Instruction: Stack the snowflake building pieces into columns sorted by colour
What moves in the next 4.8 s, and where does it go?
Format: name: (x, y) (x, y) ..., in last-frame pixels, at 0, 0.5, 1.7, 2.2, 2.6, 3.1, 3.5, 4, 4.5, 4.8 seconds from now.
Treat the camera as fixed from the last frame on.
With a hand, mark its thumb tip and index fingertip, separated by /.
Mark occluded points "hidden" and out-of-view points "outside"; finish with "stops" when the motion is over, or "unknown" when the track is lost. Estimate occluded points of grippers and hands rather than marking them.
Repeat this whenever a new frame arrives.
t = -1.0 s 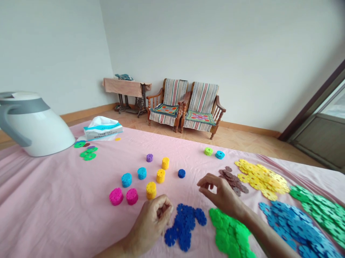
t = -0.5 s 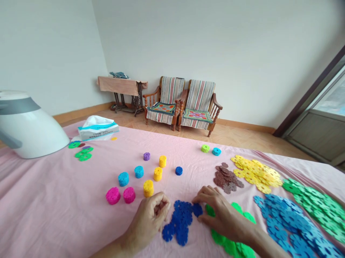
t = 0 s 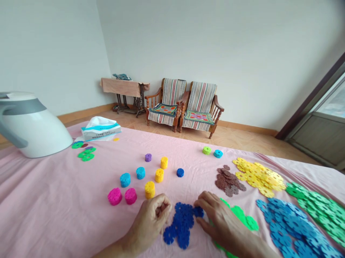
dark blue snowflake piece: (198, 211) (197, 207) (198, 191) (197, 188) (198, 185) (199, 186) (197, 188) (196, 190) (195, 191) (194, 192)
right hand: (199, 217)/(195, 213) (198, 210)/(191, 210) (203, 196)/(196, 195) (198, 190)/(196, 193) (199, 189)/(198, 190) (201, 191)/(196, 184) (202, 193)/(194, 188) (198, 195)/(192, 186) (199, 197)/(192, 189) (200, 197)/(195, 194)

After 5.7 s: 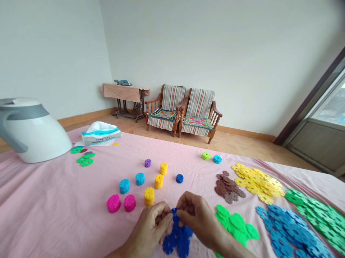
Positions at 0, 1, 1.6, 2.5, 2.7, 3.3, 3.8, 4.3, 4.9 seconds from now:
dark blue snowflake piece: (175, 211) (180, 176) (180, 176) (180, 176) (180, 176) (180, 176) (180, 176) hidden hidden
dark blue snowflake piece: hidden (169, 244) (169, 244) (169, 244) (169, 244) (169, 244) (170, 243) (181, 173) (181, 175)
left hand: (177, 214)/(171, 223) (174, 211)/(170, 222) (174, 212)/(170, 224) (174, 213)/(170, 225) (175, 214)/(170, 224) (167, 254)/(171, 239) (166, 257)/(174, 243) (180, 178)/(183, 174) (185, 175)/(181, 173)
right hand: (179, 213)/(178, 211) (182, 179)/(182, 175) (181, 180)/(181, 175) (188, 178)/(187, 178) (198, 187)/(197, 193) (205, 197)/(202, 202) stops

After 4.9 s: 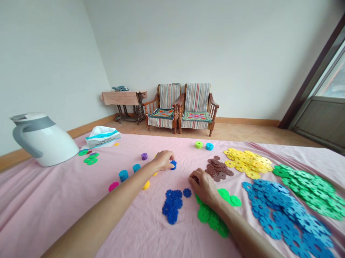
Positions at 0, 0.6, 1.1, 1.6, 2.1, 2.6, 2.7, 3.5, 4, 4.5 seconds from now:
dark blue snowflake piece: (169, 193) (169, 193) (169, 193) (169, 193) (169, 193) (169, 194) (168, 190) (173, 162) stops
left hand: (176, 162)/(173, 161) (174, 163)/(173, 161) (175, 164)/(173, 162) (169, 178)/(174, 177) (164, 197)/(174, 194) (166, 199)/(171, 195) (165, 193)/(170, 189) (172, 165)/(174, 162) (171, 166)/(173, 163) (172, 170)/(176, 167)

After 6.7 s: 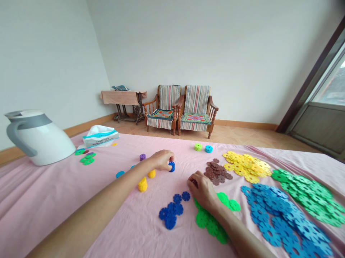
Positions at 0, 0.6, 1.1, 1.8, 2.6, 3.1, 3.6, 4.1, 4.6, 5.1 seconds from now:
dark blue snowflake piece: (177, 199) (177, 199) (177, 199) (177, 199) (179, 198) (170, 166) stops
left hand: (170, 168)/(172, 164) (171, 168)/(172, 165) (170, 166)/(174, 161) (174, 204)/(185, 198) (174, 203)/(179, 200) (167, 169)/(170, 166) (170, 167)/(172, 164) (169, 167)/(172, 165) (169, 163)/(174, 162) (184, 204)/(187, 198)

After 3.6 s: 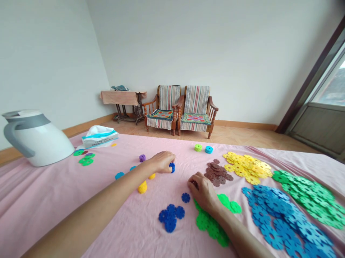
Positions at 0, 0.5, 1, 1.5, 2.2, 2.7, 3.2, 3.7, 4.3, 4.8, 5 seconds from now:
dark blue snowflake piece: (186, 197) (186, 197) (186, 197) (186, 197) (178, 181) (171, 163) stops
dark blue snowflake piece: (163, 216) (163, 216) (163, 216) (163, 216) (163, 216) (163, 216) (163, 216) (163, 216) (163, 216) (163, 214) (166, 185)
left hand: (170, 167)/(172, 165) (169, 168)/(172, 166) (169, 164)/(174, 163) (184, 206)/(187, 200) (177, 186)/(179, 180) (169, 167)/(171, 162) (170, 169)/(172, 164) (170, 168)/(172, 164) (163, 223)/(172, 213) (159, 223)/(167, 216) (163, 190)/(168, 185)

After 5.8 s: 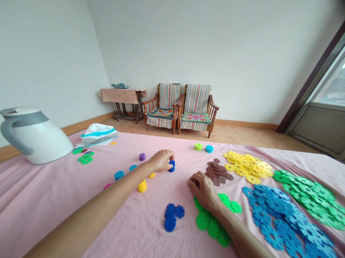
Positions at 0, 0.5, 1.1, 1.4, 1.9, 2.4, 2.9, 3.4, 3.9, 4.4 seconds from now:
dark blue snowflake piece: (170, 212) (170, 212) (170, 212) (170, 212) (172, 213) (173, 213) (171, 163) (171, 163) (172, 163) hidden
left hand: (170, 165)/(173, 163) (169, 166)/(172, 164) (170, 165)/(173, 163) (165, 203)/(173, 202) (167, 221)/(179, 213) (171, 224)/(179, 217) (168, 167)/(171, 163) (169, 165)/(171, 163) (170, 166)/(172, 164) (170, 174)/(173, 172)

